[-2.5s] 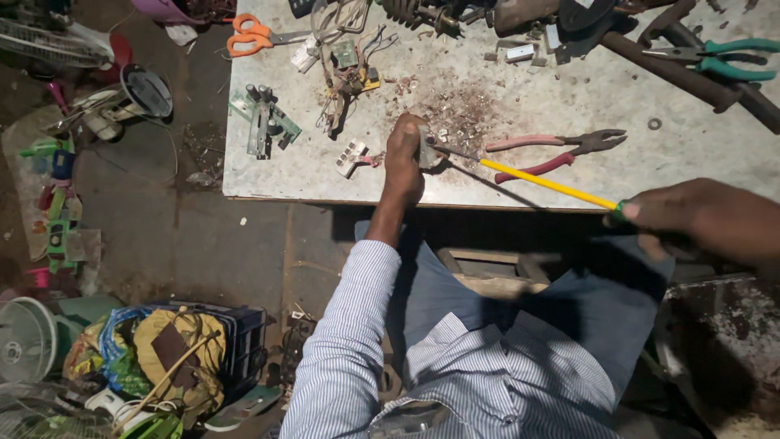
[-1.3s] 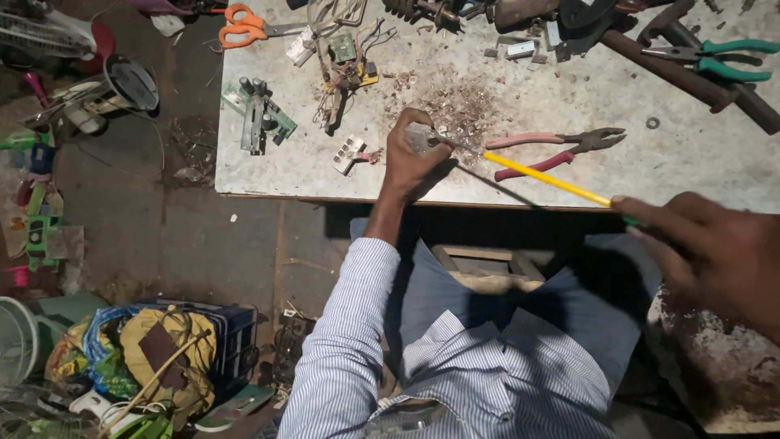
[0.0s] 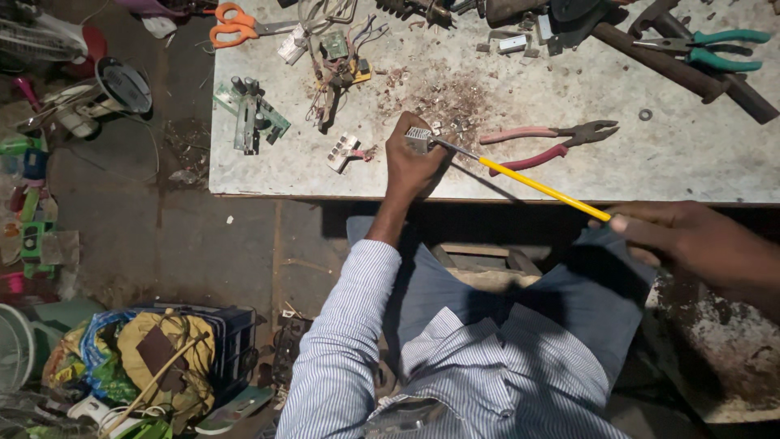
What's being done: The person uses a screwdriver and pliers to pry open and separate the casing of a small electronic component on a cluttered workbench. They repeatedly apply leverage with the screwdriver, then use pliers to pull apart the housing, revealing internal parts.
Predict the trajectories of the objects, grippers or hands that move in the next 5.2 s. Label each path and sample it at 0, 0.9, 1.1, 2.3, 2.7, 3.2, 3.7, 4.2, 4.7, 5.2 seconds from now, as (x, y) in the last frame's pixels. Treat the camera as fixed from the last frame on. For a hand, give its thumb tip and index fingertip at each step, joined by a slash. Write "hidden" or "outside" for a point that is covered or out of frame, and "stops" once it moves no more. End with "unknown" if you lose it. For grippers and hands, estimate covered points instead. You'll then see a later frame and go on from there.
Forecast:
long yellow screwdriver with green handle: (555, 194) (550, 210) (553, 203) (566, 192) (570, 216) (576, 238) (553, 223) (544, 233) (545, 238) (533, 234)
small grey electronic component: (419, 140) (423, 144) (424, 139) (435, 140) (434, 142) (449, 142) (463, 133) (445, 145) (446, 149) (438, 145)
left hand: (452, 138)/(428, 135) (454, 142)/(430, 139) (454, 141)/(430, 136) (465, 141)/(440, 137) (465, 142)/(444, 138) (477, 147)/(461, 136) (491, 141)/(471, 134) (477, 146)/(455, 145) (476, 154)/(455, 148) (471, 143)/(448, 141)
right hand: (617, 224)/(617, 234) (606, 237)/(592, 248) (608, 244)/(604, 238) (647, 258)/(628, 209) (633, 263)/(603, 243) (630, 282)/(594, 251) (605, 283)/(589, 249) (602, 306)/(594, 276) (595, 291)/(580, 261) (604, 283)/(570, 275)

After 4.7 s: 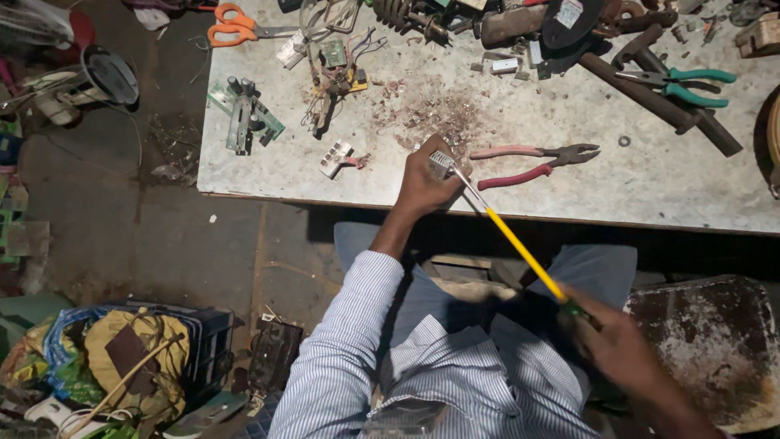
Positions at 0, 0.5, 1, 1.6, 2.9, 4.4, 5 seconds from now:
long yellow screwdriver with green handle: (530, 260) (519, 256) (540, 234) (533, 244) (534, 242) (550, 217) (571, 192)
small grey electronic component: (441, 163) (433, 158) (439, 155) (434, 155) (429, 157) (431, 152) (433, 149)
left hand: (470, 171)/(450, 163) (466, 159)/(444, 155) (464, 162)/(445, 156) (463, 160)/(441, 154) (459, 156)/(437, 156) (462, 151)/(437, 149) (459, 149)/(438, 142)
right hand: (575, 315)/(562, 285) (587, 309)/(553, 298) (587, 296)/(598, 256) (580, 291)/(568, 284) (601, 280)/(571, 288) (605, 262)/(604, 243) (613, 225)/(628, 200)

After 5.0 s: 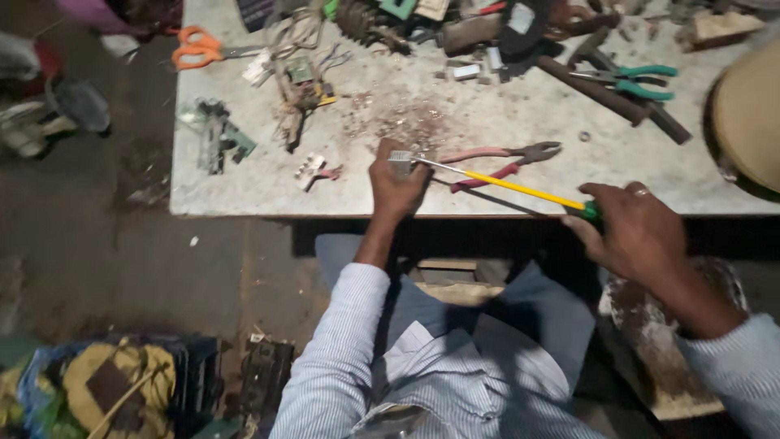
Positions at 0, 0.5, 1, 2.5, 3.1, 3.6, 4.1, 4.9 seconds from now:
long yellow screwdriver with green handle: (534, 193) (518, 176) (518, 176) (548, 146) (549, 159) hidden hidden (596, 141)
small grey electronic component: (401, 162) (394, 158) (396, 162) (396, 161) (414, 157) (402, 154) (414, 146) (442, 139)
left hand: (426, 161)/(405, 156) (420, 159)/(397, 150) (420, 162)/(400, 152) (422, 154)/(397, 138) (433, 156)/(420, 142) (419, 152)/(404, 139) (427, 137)/(418, 135) (450, 137)/(444, 128)
right hand: (576, 221)/(587, 196) (560, 192)/(571, 185) (554, 190)/(558, 183) (570, 155)/(569, 137) (566, 165)/(564, 147) unknown

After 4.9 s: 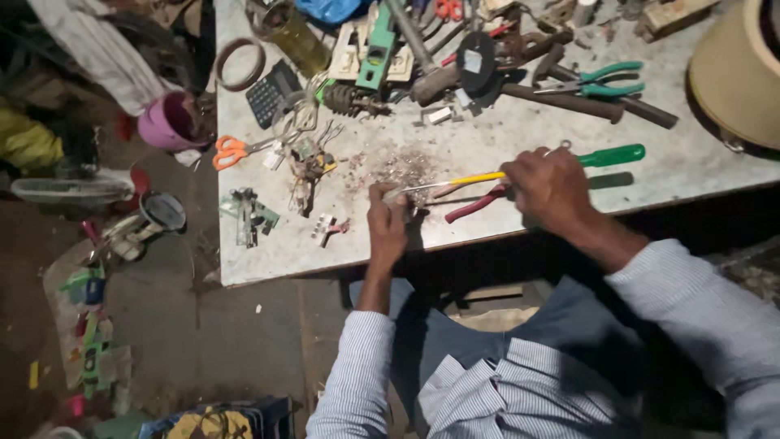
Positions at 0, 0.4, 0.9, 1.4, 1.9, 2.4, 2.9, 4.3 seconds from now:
long yellow screwdriver with green handle: (512, 173) (515, 186) (505, 189) (506, 189) (522, 175) (534, 179) (520, 173) (520, 173)
small grey electronic component: (395, 199) (392, 203) (395, 210) (394, 211) (388, 219) (389, 234) (382, 231) (400, 232)
left hand: (401, 196)/(395, 190) (401, 200)/(395, 195) (414, 213)/(393, 203) (413, 215)/(393, 202) (408, 218)/(389, 205) (379, 226)/(382, 211) (377, 223)/(377, 209) (387, 225)/(395, 211)
right hand: (505, 187)/(505, 177) (494, 193)/(497, 186) (493, 192)/(496, 189) (488, 195)/(487, 190) (510, 175)/(512, 172) (517, 182)/(514, 177) (503, 212)/(498, 193) (423, 227)/(419, 211)

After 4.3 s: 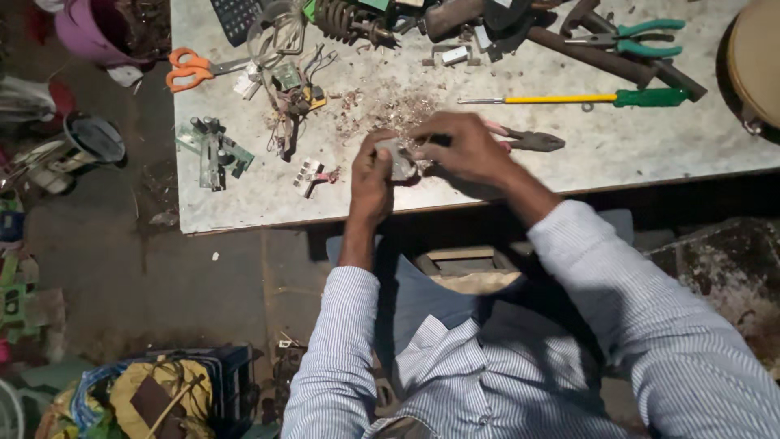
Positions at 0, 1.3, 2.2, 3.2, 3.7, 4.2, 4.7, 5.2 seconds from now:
red-handled pliers: (500, 139) (510, 76) (459, 197) (474, 200) (471, 193) (456, 165) (470, 139) (456, 170)
small grey electronic component: (396, 160) (378, 148) (386, 157) (404, 180) (404, 179) (390, 151) (386, 143) (392, 144)
left hand: (383, 150)/(392, 136) (388, 153)/(375, 124) (395, 171)/(386, 124) (381, 149)/(394, 166) (384, 141)/(414, 161) (371, 119)/(401, 130) (390, 140)/(382, 120) (399, 147)/(397, 120)
right hand: (423, 156)/(420, 137) (501, 76)/(500, 34) (467, 227)/(459, 199) (487, 216)/(483, 188) (472, 209)/(472, 197) (456, 188)/(457, 194) (479, 163)/(464, 166) (470, 201)/(464, 203)

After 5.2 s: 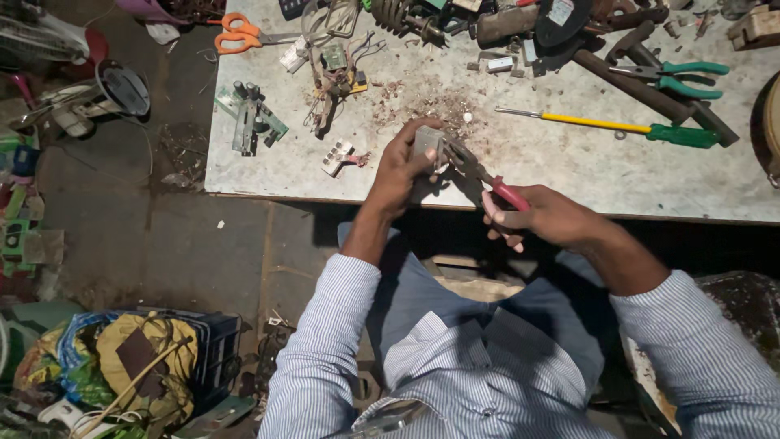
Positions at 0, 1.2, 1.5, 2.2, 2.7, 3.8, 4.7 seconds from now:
red-handled pliers: (490, 185) (546, 127) (545, 126) (555, 136) stops
left hand: (438, 152)/(440, 124) (426, 140)/(424, 123) (433, 144)/(432, 126) (440, 143)/(440, 122) (438, 141)/(437, 121) (434, 134)/(431, 113) (433, 134)/(429, 115)
right hand: (498, 218)/(490, 219) (542, 155)/(563, 120) (511, 142)/(524, 113) (450, 129)/(451, 125) (451, 122)/(454, 127) (450, 119)/(453, 121) (449, 122)/(453, 119)

